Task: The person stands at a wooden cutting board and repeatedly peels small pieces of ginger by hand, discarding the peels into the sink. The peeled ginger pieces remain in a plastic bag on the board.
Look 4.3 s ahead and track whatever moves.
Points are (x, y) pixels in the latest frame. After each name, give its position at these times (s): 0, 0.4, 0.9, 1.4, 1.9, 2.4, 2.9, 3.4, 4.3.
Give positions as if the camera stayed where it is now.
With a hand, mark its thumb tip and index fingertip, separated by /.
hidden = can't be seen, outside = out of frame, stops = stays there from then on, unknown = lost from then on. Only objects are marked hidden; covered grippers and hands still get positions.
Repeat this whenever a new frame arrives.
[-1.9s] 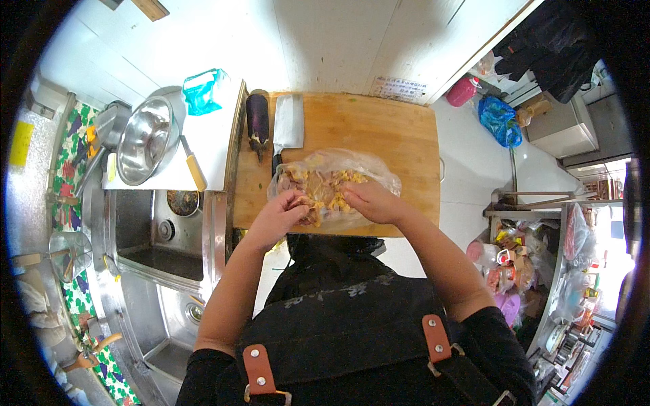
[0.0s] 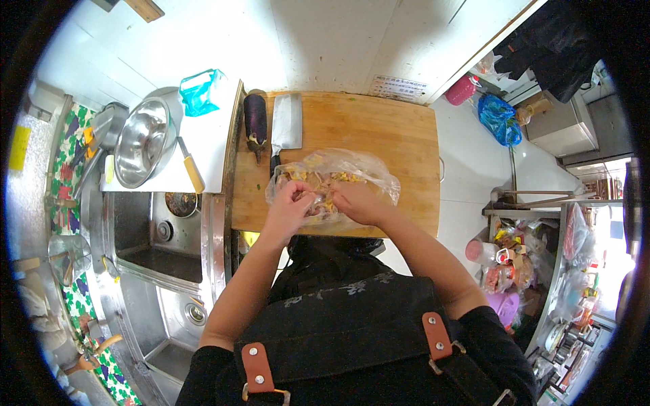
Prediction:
small pinkish food piece: (325, 193) (317, 189) (318, 208) hidden hidden hidden hidden hidden hidden
small peeled scrap: hidden hidden (313, 193) (207, 241) hidden hidden hidden hidden hidden
left hand: (316, 195)/(313, 194) (311, 187)/(307, 188) (318, 196)/(317, 189) (204, 244)/(202, 238) (182, 262)/(179, 255) (321, 168)/(319, 158) (302, 187)/(308, 176) (304, 188)/(305, 181) (316, 194)/(318, 191)
right hand: (332, 197)/(333, 197) (332, 187)/(328, 190) (327, 198)/(328, 199) (348, 186)/(345, 183) (356, 167)/(346, 160) (354, 185)/(349, 180) (347, 192)/(345, 179) (349, 188)/(352, 184) (334, 178)/(333, 177)

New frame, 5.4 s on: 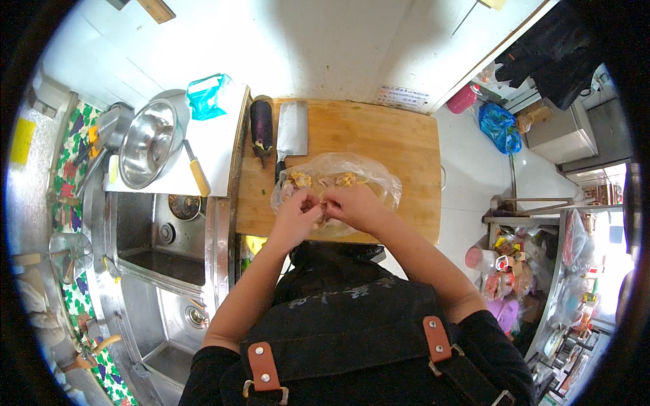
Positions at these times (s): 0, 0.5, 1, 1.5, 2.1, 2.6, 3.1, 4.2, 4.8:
small pinkish food piece: hidden (332, 191) (322, 195) (323, 201) hidden hidden hidden hidden hidden
left hand: (321, 207)/(316, 206) (306, 195)/(303, 191) (321, 202)/(318, 192) (321, 208)/(318, 196) (307, 207)/(306, 195) (321, 210)/(317, 202) (308, 209)/(308, 198) (317, 200)/(307, 189) (304, 197)/(302, 184)
right hand: (327, 207)/(331, 203) (339, 190)/(340, 190) (325, 194)/(327, 209) (328, 205)/(331, 210) (340, 203)/(340, 212) (329, 205)/(331, 208) (342, 194)/(339, 196) (324, 200)/(329, 196) (344, 184)/(344, 187)

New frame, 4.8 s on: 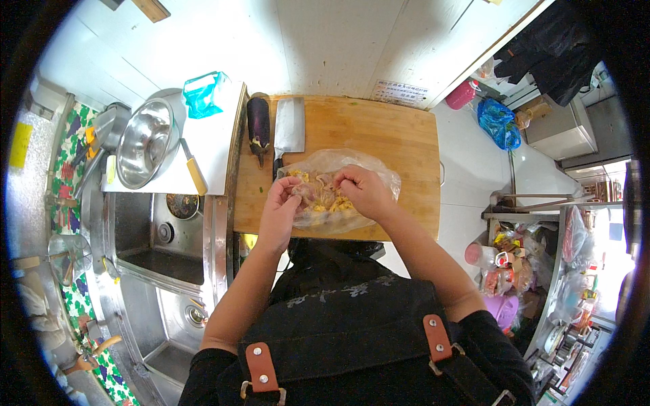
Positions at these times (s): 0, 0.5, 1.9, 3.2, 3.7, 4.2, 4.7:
small pinkish food piece: (333, 186) (317, 189) (315, 190) (314, 188) hidden hidden hidden
small yellowish food piece: hidden hidden hidden hidden (331, 185) (333, 189) (319, 194)
right hand: (342, 180)/(341, 184) (324, 191)/(324, 183) (325, 189)/(326, 184) (322, 195)/(332, 193) (336, 183)/(339, 186) (338, 184)/(336, 193) (321, 189)/(325, 207)

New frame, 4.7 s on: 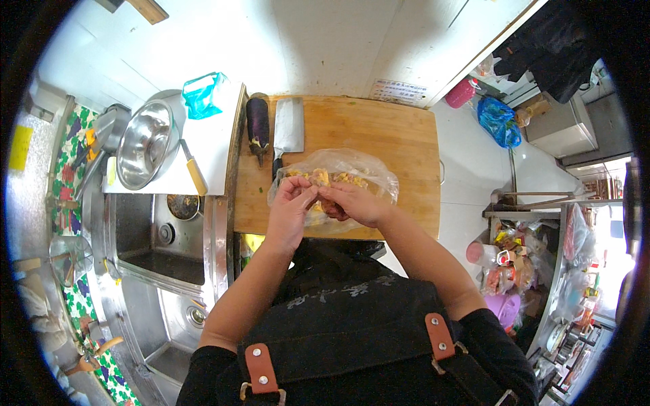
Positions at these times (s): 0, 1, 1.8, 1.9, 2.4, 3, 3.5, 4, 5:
small brownish food piece: hidden (336, 184) (324, 197) (330, 193) hidden hidden hidden hidden hidden
pink food chunk: hidden hidden hidden hidden (341, 191) (321, 193) hidden hidden hidden
small pinkish food piece: hidden hidden hidden hidden hidden hidden (338, 186) (318, 192) (317, 196)
left hand: (313, 188)/(306, 184) (301, 193)/(299, 186) (317, 199)/(311, 187) (316, 199)/(310, 187) (307, 193)/(304, 179) (316, 192)/(316, 180) (312, 194)/(313, 185) (314, 194)/(308, 182) (318, 201)/(316, 192)
right hand: (320, 188)/(325, 206) (340, 187)/(335, 178) (331, 196)/(334, 190) (333, 192)/(336, 187) (334, 185)/(336, 191) (328, 197)/(330, 193) (339, 189)/(335, 188) (327, 194)/(326, 186) (322, 202)/(324, 197)

